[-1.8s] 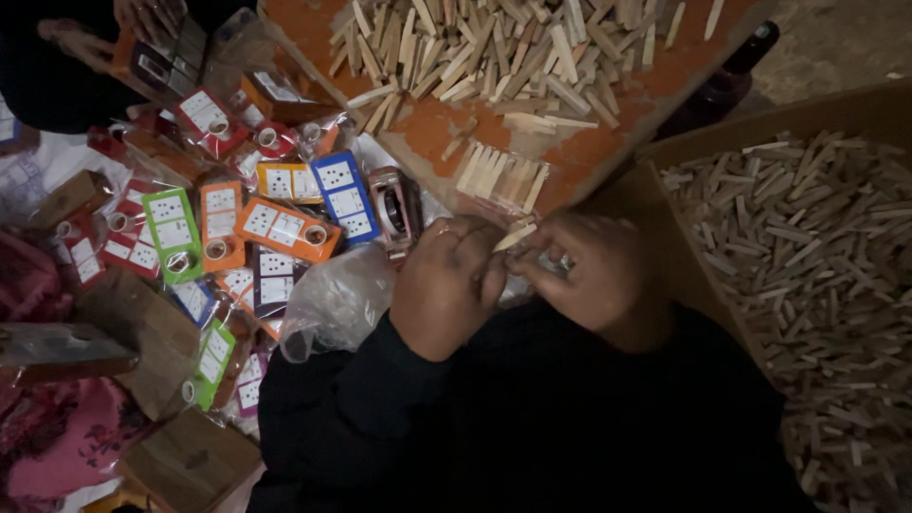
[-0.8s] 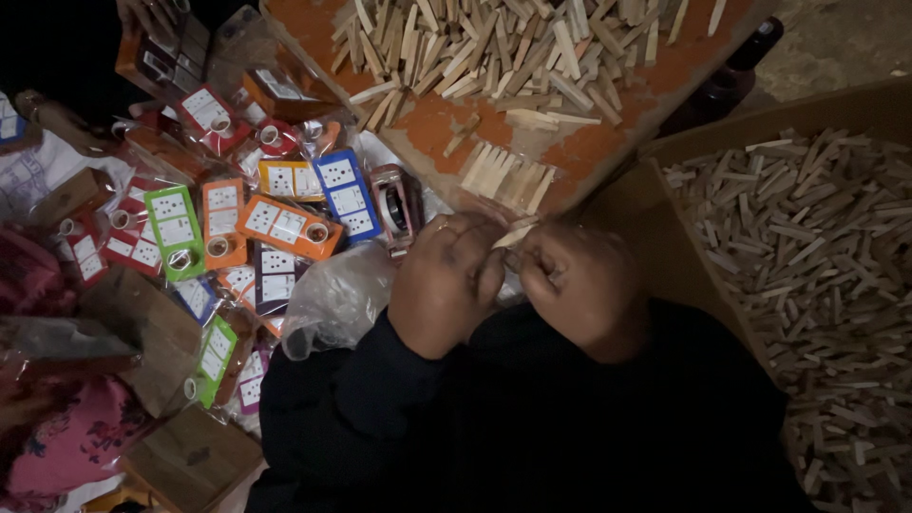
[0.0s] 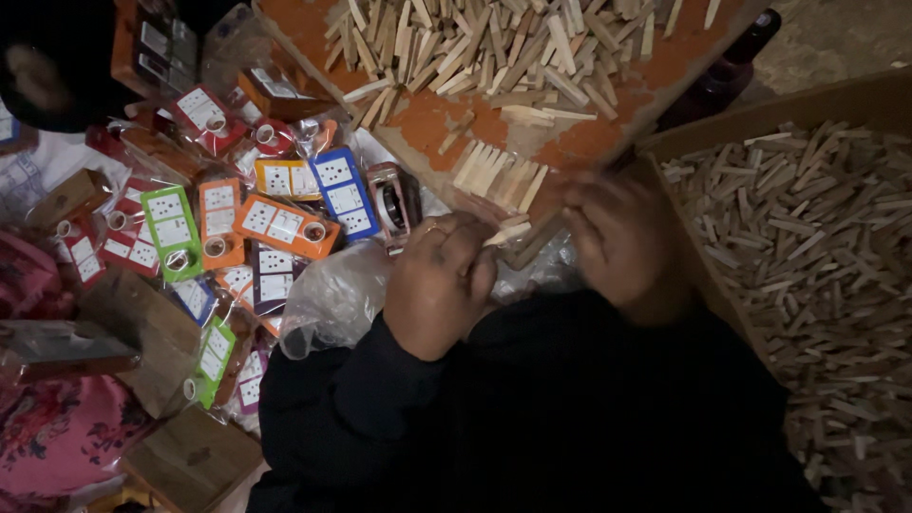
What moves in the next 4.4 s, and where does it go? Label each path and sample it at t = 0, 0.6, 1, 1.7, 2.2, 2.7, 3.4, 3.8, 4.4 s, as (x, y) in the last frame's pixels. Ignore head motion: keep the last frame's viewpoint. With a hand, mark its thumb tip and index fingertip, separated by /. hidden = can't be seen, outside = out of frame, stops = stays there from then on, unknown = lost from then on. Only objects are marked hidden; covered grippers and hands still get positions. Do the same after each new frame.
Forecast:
pale wooden stick: (507, 234) (509, 235) (512, 236) (519, 241) (528, 239) (529, 238) (539, 225) stops
tan wooden stick: (512, 221) (513, 222) (512, 226) (514, 234) (517, 237) (520, 235) (530, 224) stops
left hand: (489, 253)/(489, 230) (494, 254)/(491, 234) (490, 257)/(497, 235) (504, 264)/(505, 245) (503, 261)/(493, 242) (510, 264)/(513, 231) (524, 259)/(518, 220) (522, 256)/(518, 218) (499, 254)/(513, 223)
right hand: (567, 209)/(557, 199) (558, 212)/(527, 185) (547, 211)/(528, 187) (541, 205)/(536, 192) (540, 208)/(532, 193) (550, 211)/(535, 194) (553, 210)/(543, 171) (538, 269)/(550, 235) (532, 262)/(536, 247)

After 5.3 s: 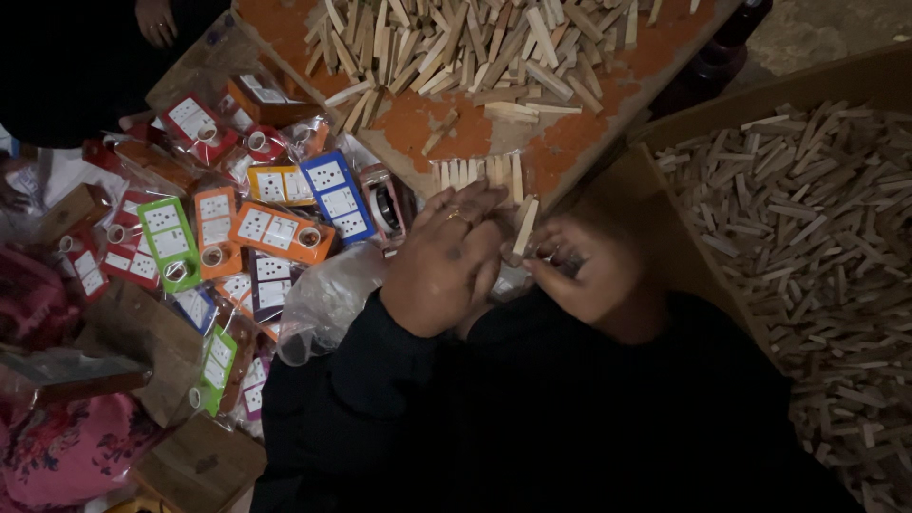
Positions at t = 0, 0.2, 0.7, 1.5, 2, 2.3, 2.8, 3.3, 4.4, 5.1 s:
pale wooden stick: (526, 227) (526, 227) (529, 223) (534, 219) (538, 213) (539, 212) (540, 211) (540, 209) (538, 208) (532, 221)
tan wooden stick: (520, 217) (521, 215) (520, 214) (524, 216) (528, 212) (529, 209) (530, 205) (530, 200) stops
left hand: (492, 248)/(492, 238) (494, 244)/(496, 230) (514, 260)/(516, 229) (512, 249)/(515, 219) (521, 246)/(515, 215) (522, 240)/(516, 210) (520, 241)/(514, 213) (525, 234)/(518, 206) (523, 230)/(515, 205) (511, 249)/(516, 220)
right hand: (528, 267)/(530, 247) (535, 257)/(533, 248) (542, 255)/(542, 252) (545, 255)/(544, 256) (550, 255)/(553, 252) (551, 252)/(556, 247) (551, 248)/(556, 251) (551, 249)/(553, 246) (548, 253)/(551, 248) (535, 259)/(534, 258)

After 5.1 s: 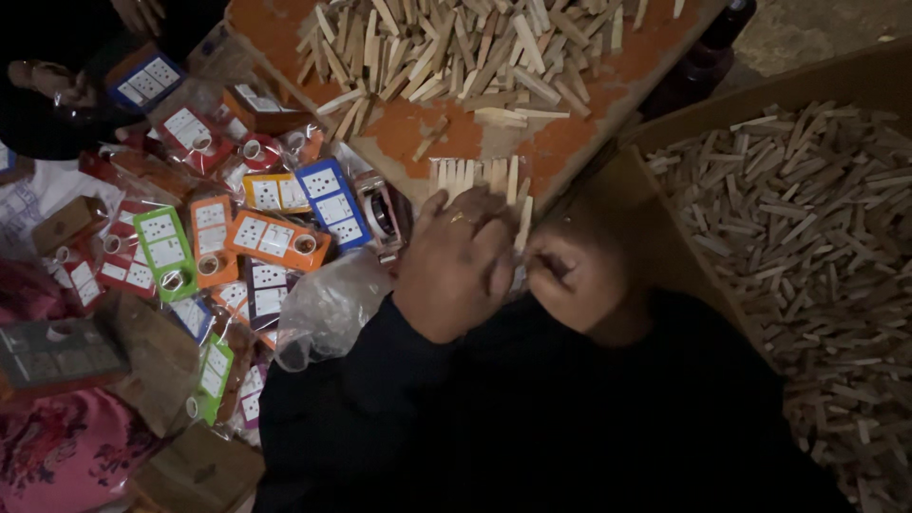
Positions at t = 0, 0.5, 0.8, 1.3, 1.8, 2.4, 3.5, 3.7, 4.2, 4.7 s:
pale wooden stick: (524, 224) (519, 225) (524, 221) (526, 214) (536, 210) (540, 211) (537, 210) stops
left hand: (504, 252)/(508, 224) (499, 258)/(505, 223) (510, 253)/(507, 217) (515, 247)/(503, 224) (425, 237)/(424, 207) (428, 242)/(433, 216) (449, 232)/(459, 209) (455, 231)/(466, 203) (459, 228)/(475, 204) (473, 228)/(488, 201)
right hand: (529, 261)/(527, 261) (540, 182)/(526, 159) (530, 179)/(522, 169) (524, 265)/(546, 234) (541, 246)/(550, 237) (545, 243)/(558, 237) (540, 245)/(554, 235) stops

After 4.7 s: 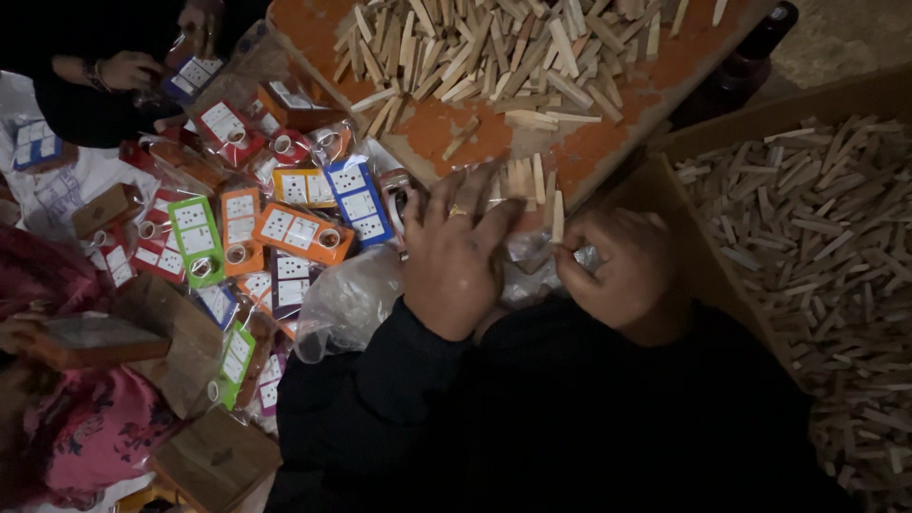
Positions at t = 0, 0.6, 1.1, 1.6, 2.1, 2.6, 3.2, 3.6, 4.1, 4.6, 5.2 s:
pale wooden stick: (557, 217) (557, 216) (558, 217) (557, 218) (556, 221) (552, 224) (551, 226) (553, 226) (543, 232) stops
left hand: (497, 229)/(514, 203) (509, 234)/(527, 203) (521, 228)/(536, 198) (529, 265)/(507, 260) (523, 249)/(511, 246) (530, 255)/(521, 241) (526, 249)/(525, 225) (522, 249)/(508, 236) (455, 234)/(462, 205) (456, 240)/(469, 197) (461, 242)/(474, 199)
right hand: (557, 250)/(571, 240) (558, 251)/(569, 239) (559, 250)/(567, 238) (556, 253)/(570, 239) (553, 253)/(564, 241) (543, 257)/(559, 249) (544, 254)/(549, 259) (567, 215)/(559, 183) (584, 230)/(545, 192) (590, 236)/(553, 195) (589, 235)/(551, 199)

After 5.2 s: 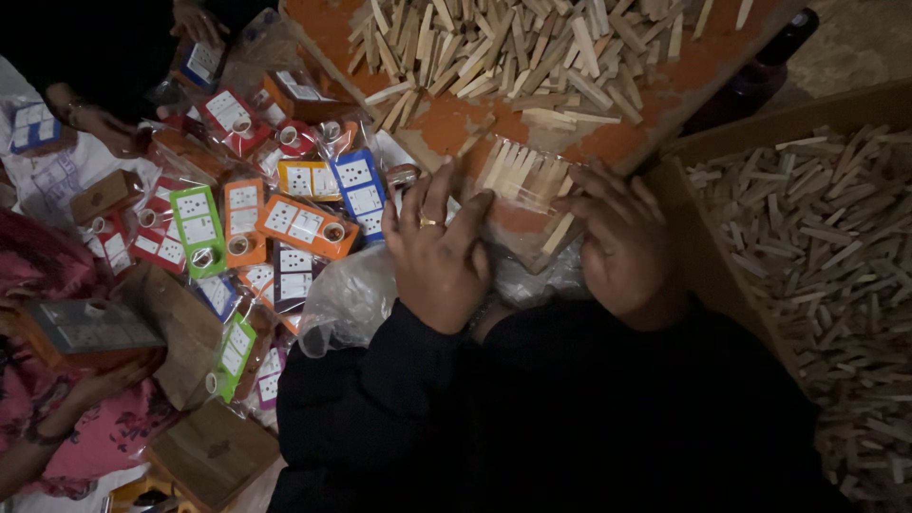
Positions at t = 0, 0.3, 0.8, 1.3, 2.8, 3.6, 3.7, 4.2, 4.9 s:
pale wooden stick: (557, 232) (557, 232) (557, 232) (557, 232) (557, 232) (557, 232) (557, 232) (557, 232) (532, 255)
left hand: (469, 240)/(484, 197) (475, 237)/(491, 198) (479, 241)/(498, 203) (487, 239)/(508, 209) (503, 251)/(532, 216) (505, 271)/(500, 251) (512, 268)/(502, 242) (534, 263)/(524, 244) (510, 285)/(497, 280)
right hand: (598, 237)/(561, 200) (598, 238)/(561, 199) (595, 238)/(559, 199) (592, 238)/(557, 199) (596, 233)/(569, 203) (576, 223)/(568, 202) (571, 226)/(569, 203) (567, 221)/(566, 201) (576, 221)/(553, 182)

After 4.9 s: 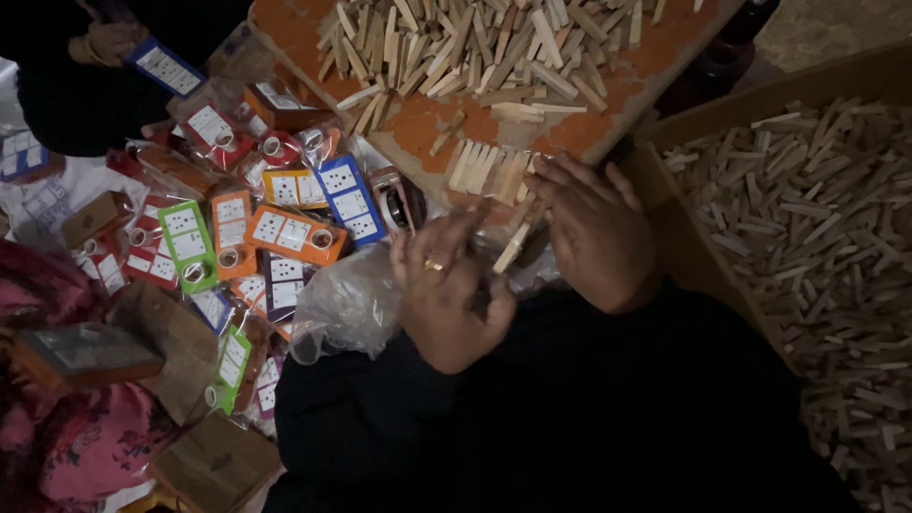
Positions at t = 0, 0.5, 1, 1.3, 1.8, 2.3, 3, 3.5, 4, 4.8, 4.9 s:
clear plastic packet of wooden sticks: (489, 180) (491, 177) (490, 180) (493, 179) (492, 181) (490, 181) (496, 182) (503, 181) stops
pale wooden stick: (512, 248) (420, 169) (445, 145) stops
tan wooden stick: (523, 211) (523, 211) (523, 211) (523, 211) (520, 218) (486, 231) (459, 224) (484, 247) (490, 253) (487, 230) (475, 218)
left hand: (494, 279)/(482, 275) (408, 202)/(396, 191) (481, 255)/(476, 242) (511, 243)/(499, 228) (519, 237)/(501, 224) (477, 261)/(465, 255) (445, 249)/(430, 246) (449, 257)/(444, 249) (453, 266)/(450, 258) (478, 265)/(460, 256) (474, 248)/(455, 248)
right hand: (557, 212)/(532, 175) (560, 217)/(534, 177) (551, 212)/(530, 177) (551, 213)/(528, 178) (553, 215)/(529, 180) (550, 216)/(528, 179) (504, 256)/(517, 149) (529, 238)/(520, 170) (531, 225)/(522, 175) (523, 217)/(534, 210) (517, 222)/(528, 216)

